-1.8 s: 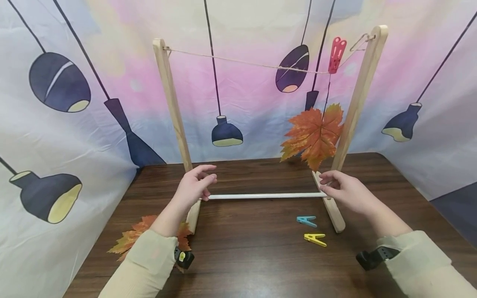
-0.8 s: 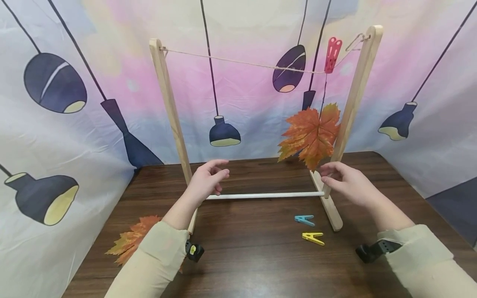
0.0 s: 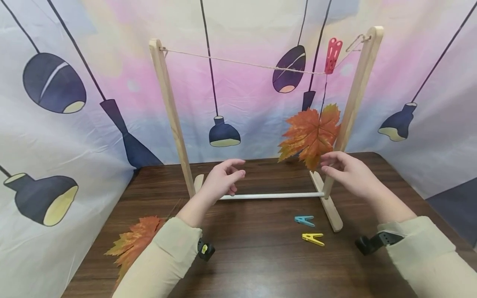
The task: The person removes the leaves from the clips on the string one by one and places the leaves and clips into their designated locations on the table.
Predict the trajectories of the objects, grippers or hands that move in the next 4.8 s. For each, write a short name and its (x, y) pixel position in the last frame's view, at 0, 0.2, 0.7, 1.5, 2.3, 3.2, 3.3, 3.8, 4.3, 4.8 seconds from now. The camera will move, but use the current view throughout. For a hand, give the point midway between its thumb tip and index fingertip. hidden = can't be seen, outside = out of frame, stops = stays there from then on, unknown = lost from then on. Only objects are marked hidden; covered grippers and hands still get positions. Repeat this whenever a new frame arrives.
left hand: (240, 168) (242, 168) (247, 162) (250, 153) (267, 136) (292, 116) (294, 115) (303, 106) (311, 103) (316, 102)
right hand: (317, 164) (317, 161) (317, 157) (316, 153) (313, 148) (322, 131) (319, 130) (322, 114) (334, 88) (336, 64)

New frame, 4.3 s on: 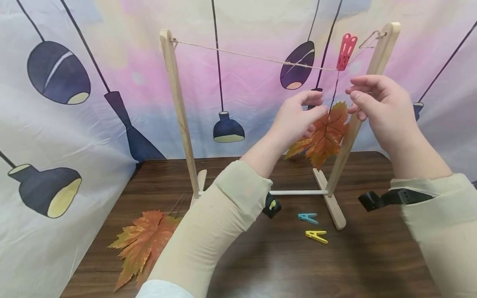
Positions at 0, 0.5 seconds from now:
right hand: (346, 86) (350, 61)

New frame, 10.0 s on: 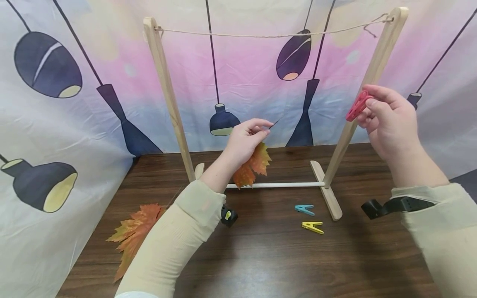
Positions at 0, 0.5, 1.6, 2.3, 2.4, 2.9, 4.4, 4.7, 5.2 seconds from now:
orange maple leaf: (251, 164) (247, 168) (238, 172) (232, 175) (231, 175) (228, 179) (212, 183) (206, 186) (198, 191)
red clothespin: (359, 106) (355, 115) (348, 124) (346, 129) (345, 129) (342, 136) (332, 152) (331, 155) (334, 157)
left hand: (266, 128) (263, 134) (256, 139) (251, 144) (250, 144) (247, 148) (233, 154) (226, 155) (219, 159)
right hand: (358, 92) (355, 102) (348, 113) (346, 120) (345, 121) (343, 128) (333, 145) (333, 147) (335, 149)

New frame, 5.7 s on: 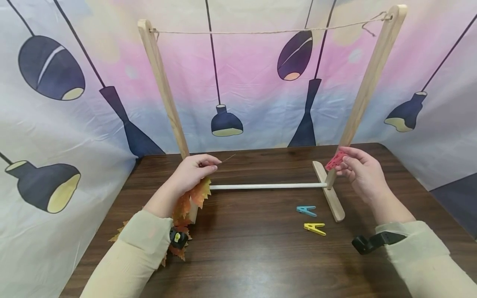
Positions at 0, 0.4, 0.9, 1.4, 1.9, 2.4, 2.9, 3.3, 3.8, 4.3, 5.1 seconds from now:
orange maple leaf: (192, 197) (189, 203) (184, 204) (176, 210) (170, 212) (165, 218) (162, 219) (159, 220) (154, 224) (150, 224) (148, 224)
red clothespin: (335, 161) (335, 163) (336, 165) (333, 167) (334, 168) (333, 169) (332, 171) (332, 172) (331, 172) (330, 173) (330, 176)
left hand: (212, 165) (210, 171) (204, 173) (195, 176) (189, 177) (182, 182) (178, 183) (176, 185) (167, 187) (160, 186) (153, 185)
right hand: (336, 152) (335, 155) (335, 158) (332, 160) (333, 161) (331, 163) (331, 164) (332, 166) (329, 165) (328, 167) (329, 170)

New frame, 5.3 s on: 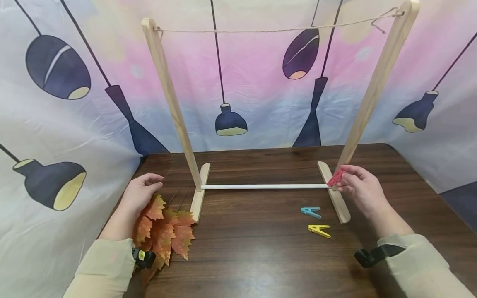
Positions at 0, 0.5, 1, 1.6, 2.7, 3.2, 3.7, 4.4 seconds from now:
orange maple leaf: (148, 218) (142, 212) (147, 215) (151, 220) (152, 229) stops
red clothespin: (337, 177) (338, 178) (336, 181) (337, 183) (337, 185) (336, 189) (334, 192) (330, 194)
left hand: (154, 181) (146, 176) (149, 180) (151, 184) (158, 192) (159, 193) (157, 193) (155, 189)
right hand: (335, 171) (336, 171) (335, 173) (335, 176) (335, 178) (335, 182) (333, 186) (329, 188)

